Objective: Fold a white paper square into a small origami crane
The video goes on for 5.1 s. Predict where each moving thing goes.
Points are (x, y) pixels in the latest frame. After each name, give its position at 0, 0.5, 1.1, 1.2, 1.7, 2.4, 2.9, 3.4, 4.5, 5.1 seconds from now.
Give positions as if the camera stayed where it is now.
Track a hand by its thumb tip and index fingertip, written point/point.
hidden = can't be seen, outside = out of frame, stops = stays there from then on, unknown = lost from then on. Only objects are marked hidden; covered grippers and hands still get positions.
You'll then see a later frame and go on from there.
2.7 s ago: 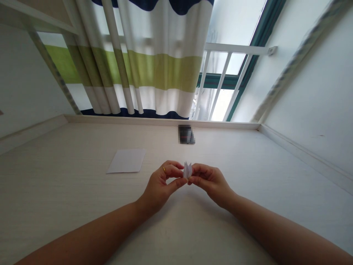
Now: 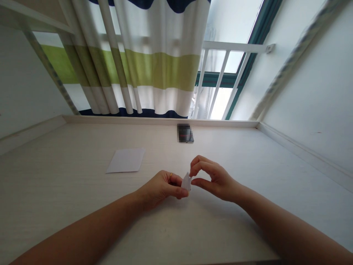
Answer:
left hand: (189, 195)/(189, 193) (190, 202)/(189, 199) (190, 200)/(187, 197) (190, 200)/(186, 198) (189, 201)/(186, 198) (189, 187)/(187, 186) stops
right hand: (193, 182)/(192, 179) (194, 189)/(191, 192) (194, 188)/(193, 192) (194, 187)/(193, 192) (203, 187)/(192, 192) (190, 180)/(188, 180) (190, 177)/(186, 179) (191, 176)/(190, 180) (194, 172)/(193, 179) (190, 176)/(192, 180)

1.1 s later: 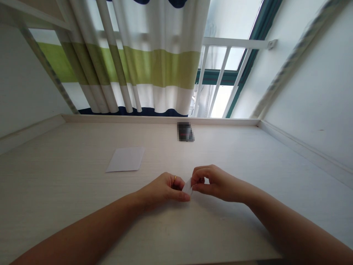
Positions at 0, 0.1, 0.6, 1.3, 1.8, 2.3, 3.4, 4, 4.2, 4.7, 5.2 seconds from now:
white origami paper crane: (188, 188) (188, 188) (188, 189) (185, 179) (184, 177) (185, 178) (186, 178) (185, 178) (185, 178) (184, 172) (184, 171)
left hand: (191, 199)/(187, 196) (191, 199)/(186, 197) (190, 200)/(186, 197) (189, 186)/(188, 185) (187, 182)/(186, 182) (188, 183)/(186, 182) (188, 184)/(186, 186) (188, 184)/(187, 184) (189, 185)/(188, 185) (188, 179)/(183, 173) (188, 181)/(179, 172)
right hand: (194, 187)/(193, 191) (195, 186)/(193, 191) (203, 186)/(193, 191) (191, 179)/(189, 178) (190, 176)/(187, 178) (191, 175)/(190, 179) (194, 171)/(194, 178) (190, 174)/(192, 179) (191, 174)/(193, 179) (192, 174)/(192, 167) (188, 178)/(191, 175)

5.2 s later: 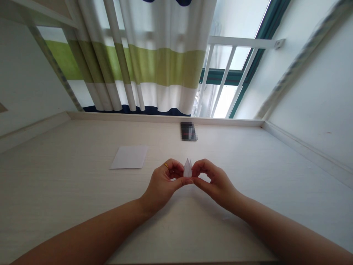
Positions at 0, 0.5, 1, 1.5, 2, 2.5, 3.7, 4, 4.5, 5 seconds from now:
left hand: (192, 180)/(183, 171) (190, 178)/(185, 169) (190, 179)/(187, 173) (189, 177)/(187, 173) (191, 177)/(185, 172) (191, 174)/(179, 172) (192, 176)/(183, 165) (191, 177)/(185, 164) (189, 169)/(190, 168) (191, 170)/(195, 168)
right hand: (192, 178)/(195, 174) (192, 177)/(196, 171) (193, 177)/(192, 177) (197, 178)/(190, 181) (199, 178)/(187, 180) (190, 174)/(194, 172) (192, 174)/(198, 160) (193, 175)/(198, 160) (191, 175)/(192, 169) (194, 172)/(190, 169)

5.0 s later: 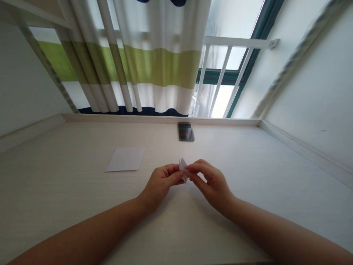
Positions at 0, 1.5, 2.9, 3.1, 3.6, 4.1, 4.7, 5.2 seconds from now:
white origami paper crane: (184, 169) (185, 174) (185, 174) (186, 176) (184, 176) (183, 177) (182, 181) (181, 181)
left hand: (186, 171)/(191, 169) (187, 177)/(185, 174) (186, 176)/(176, 165) (187, 177)/(176, 166) (186, 175)/(176, 162) (185, 172)/(185, 174) (183, 171)/(180, 171) (181, 168)/(178, 172)
right hand: (190, 173)/(186, 170) (190, 176)/(192, 174) (188, 175)/(193, 182) (188, 176)/(195, 183) (186, 176)/(194, 184) (186, 178)/(191, 185) (184, 181)/(191, 187) (182, 183)/(190, 188)

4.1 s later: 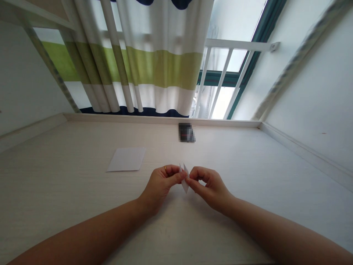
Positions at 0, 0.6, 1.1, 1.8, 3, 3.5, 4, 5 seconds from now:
white origami paper crane: (184, 177) (184, 182) (183, 182) (183, 181) (188, 179) (192, 181) (191, 178) (186, 173)
left hand: (187, 172)/(186, 174) (185, 172)/(181, 172) (183, 169)/(179, 173) (175, 159)/(180, 166) (191, 183)/(180, 183) (193, 185)/(196, 175) (192, 181)/(193, 178) (188, 175)/(184, 176)
right hand: (187, 178)/(193, 186) (185, 181)/(193, 188) (184, 184)/(191, 189) (184, 183)/(191, 188) (190, 181)/(196, 186) (193, 182)/(192, 185) (191, 176)/(188, 183) (189, 177)/(191, 176)

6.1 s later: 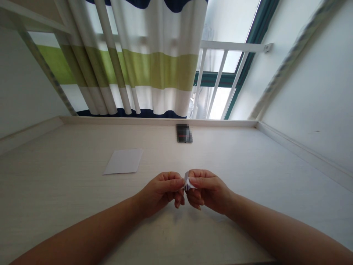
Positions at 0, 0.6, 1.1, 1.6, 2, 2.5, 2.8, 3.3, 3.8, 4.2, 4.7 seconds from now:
white origami paper crane: (188, 183) (187, 183) (189, 179) (189, 178) (189, 179) (190, 179) (185, 187) (183, 183) (183, 188) (182, 186) (177, 174)
left hand: (184, 180)/(180, 190) (182, 179)/(178, 191) (182, 177)/(179, 191) (176, 177)/(178, 190) (174, 175)/(174, 189) (170, 171)/(175, 191) (181, 176)/(184, 174) (183, 181)/(181, 177) (186, 187)/(183, 183) (184, 185)/(181, 180) (179, 169)/(178, 165)
right hand: (190, 179)/(195, 186) (192, 179)/(197, 186) (192, 175)/(199, 185) (195, 175)/(201, 185) (194, 175)/(201, 185) (197, 176)/(203, 185) (190, 182)/(195, 189) (189, 176)/(194, 188) (193, 178)/(196, 187) (193, 174)/(198, 188) (191, 165)/(188, 164)

